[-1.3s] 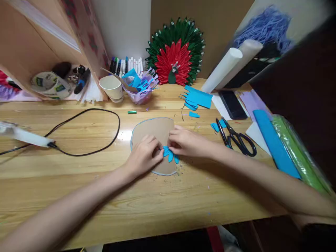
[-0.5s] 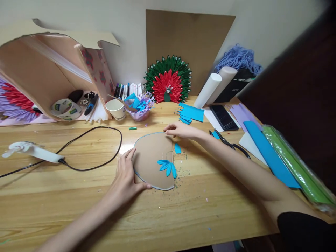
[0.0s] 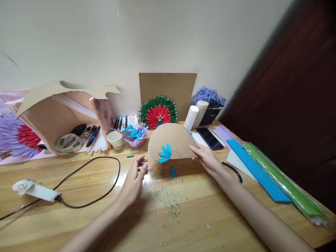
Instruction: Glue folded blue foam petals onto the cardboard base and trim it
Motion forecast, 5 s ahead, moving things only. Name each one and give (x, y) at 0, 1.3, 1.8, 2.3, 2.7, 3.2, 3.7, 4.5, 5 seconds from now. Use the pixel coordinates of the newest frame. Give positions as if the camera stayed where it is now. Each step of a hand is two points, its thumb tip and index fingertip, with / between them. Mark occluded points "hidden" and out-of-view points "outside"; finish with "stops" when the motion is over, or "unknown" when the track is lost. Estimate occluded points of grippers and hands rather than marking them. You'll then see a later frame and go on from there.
semicircular cardboard base with blue petals: (170, 143) (174, 149) (174, 151) (173, 151) (171, 148) (169, 135) (167, 146) (162, 158) (162, 158)
blue foam petal: (173, 172) (173, 172) (173, 172) (173, 172) (173, 172) (174, 171) (193, 157) (185, 166) (182, 167)
left hand: (145, 163)/(146, 157) (143, 132)/(145, 136) (170, 160)/(157, 137) (164, 151)/(154, 138) (155, 144)/(156, 145) (155, 138)/(155, 143) (155, 145)/(156, 146) (182, 164)/(183, 161) (181, 167)/(184, 165)
right hand: (190, 145)/(187, 145) (193, 153)/(191, 151) (191, 155)/(188, 155) (191, 156)/(188, 154) (202, 148)/(198, 148) (175, 173)/(175, 171) (194, 157)/(195, 158) (185, 163)/(184, 163) (183, 166)/(182, 167)

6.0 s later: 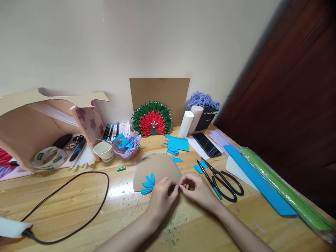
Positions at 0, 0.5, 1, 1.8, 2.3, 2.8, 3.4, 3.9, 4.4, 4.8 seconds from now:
left hand: (177, 186)/(180, 189) (177, 185)/(177, 188) (177, 187)/(177, 189) (179, 184)/(179, 191) (178, 182)/(180, 189) (177, 186)/(178, 194) (177, 182)/(180, 178) (180, 186)/(183, 183) (181, 189)/(181, 189) (178, 187)/(178, 191)
right hand: (181, 186)/(180, 188) (184, 181)/(183, 180) (182, 186)/(183, 188) (183, 185)/(182, 186) (182, 185)/(180, 184) (183, 186)/(184, 186) (183, 179)/(184, 178) (183, 179)/(183, 178) (184, 186)/(184, 187) (185, 184)/(185, 182)

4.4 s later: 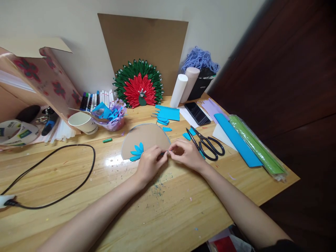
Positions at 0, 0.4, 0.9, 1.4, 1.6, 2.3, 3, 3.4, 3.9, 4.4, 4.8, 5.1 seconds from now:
left hand: (167, 154)/(168, 154) (165, 153)/(165, 156) (163, 150)/(161, 152) (167, 152)/(166, 158) stops

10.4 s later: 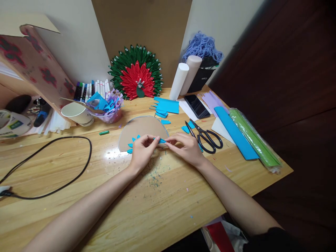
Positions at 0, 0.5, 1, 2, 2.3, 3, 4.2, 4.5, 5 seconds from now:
blue foam petal: (162, 141) (161, 138) (135, 159) outside outside outside outside outside outside
white hot glue gun: (3, 191) (3, 191) (3, 191) outside outside outside outside (6, 194) outside
left hand: (160, 138)/(160, 141) (150, 131)/(156, 135) (130, 164)/(133, 155) outside outside outside outside outside outside
right hand: (168, 144)/(165, 143) (169, 142)/(168, 143) (140, 161)/(144, 164) outside outside outside outside outside outside

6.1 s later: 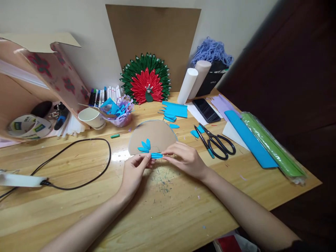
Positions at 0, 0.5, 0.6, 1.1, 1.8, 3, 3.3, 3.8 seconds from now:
left hand: (152, 155)/(155, 159) (151, 156)/(154, 159) (152, 156)/(154, 160) (152, 156)/(154, 160) (152, 156)/(155, 160) (151, 156)/(154, 160) (151, 158)/(151, 152) (150, 157)/(151, 156)

